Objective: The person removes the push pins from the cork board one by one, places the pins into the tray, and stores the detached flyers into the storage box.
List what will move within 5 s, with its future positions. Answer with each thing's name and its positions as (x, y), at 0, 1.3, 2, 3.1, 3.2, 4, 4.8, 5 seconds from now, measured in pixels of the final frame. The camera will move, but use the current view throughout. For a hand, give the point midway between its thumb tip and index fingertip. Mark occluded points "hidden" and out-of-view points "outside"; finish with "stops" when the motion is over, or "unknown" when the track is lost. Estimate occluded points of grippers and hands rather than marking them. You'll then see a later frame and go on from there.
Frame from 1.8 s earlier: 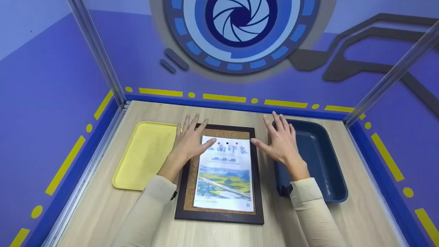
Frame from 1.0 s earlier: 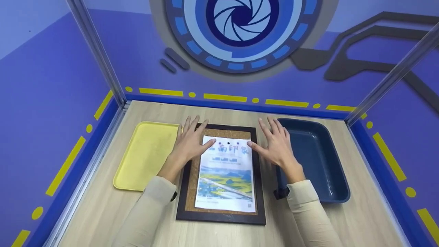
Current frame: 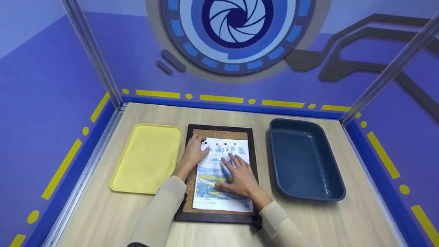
black push pin: (206, 143) hidden hidden hidden hidden (202, 138) (172, 138) (168, 141)
left hand: (210, 145) (208, 146) (209, 145) (208, 145) (208, 145) (204, 140) (175, 140) (170, 142)

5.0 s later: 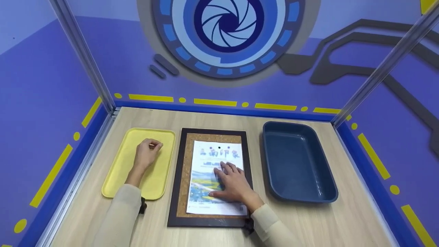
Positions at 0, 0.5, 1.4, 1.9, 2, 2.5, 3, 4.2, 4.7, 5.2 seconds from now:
black push pin: (161, 145) (153, 148) (156, 152) stops
left hand: (163, 146) (155, 150) (158, 154) (159, 153) (159, 151) (186, 147) (208, 149) (214, 150) stops

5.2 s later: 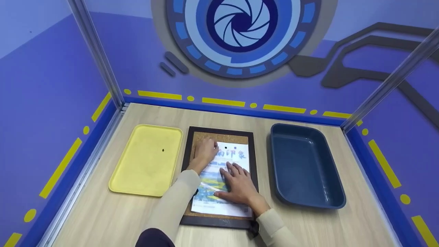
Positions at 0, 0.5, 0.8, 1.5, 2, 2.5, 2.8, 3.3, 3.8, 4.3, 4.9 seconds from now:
pink push pin: (217, 148) (217, 148) (217, 147) (215, 144) (207, 142) (180, 139) (166, 141) (159, 148) (160, 150) stops
left hand: (220, 149) (220, 149) (219, 149) (217, 146) (210, 144) (182, 142) (169, 144) (163, 150) (163, 152) (166, 148) (205, 144)

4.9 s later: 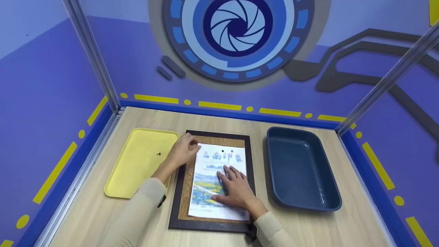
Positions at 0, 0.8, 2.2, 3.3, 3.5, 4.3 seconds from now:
left hand: (202, 147) (221, 151) (224, 150) stops

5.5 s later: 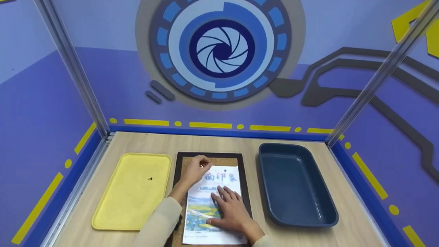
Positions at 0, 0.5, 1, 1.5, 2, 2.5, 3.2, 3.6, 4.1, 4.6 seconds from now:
black push pin: (211, 164) (185, 165) (155, 173) (148, 181) stops
left hand: (213, 165) (189, 168) (159, 175) (153, 182) (153, 183) (153, 184) (189, 168) (212, 166) (225, 168) (227, 172)

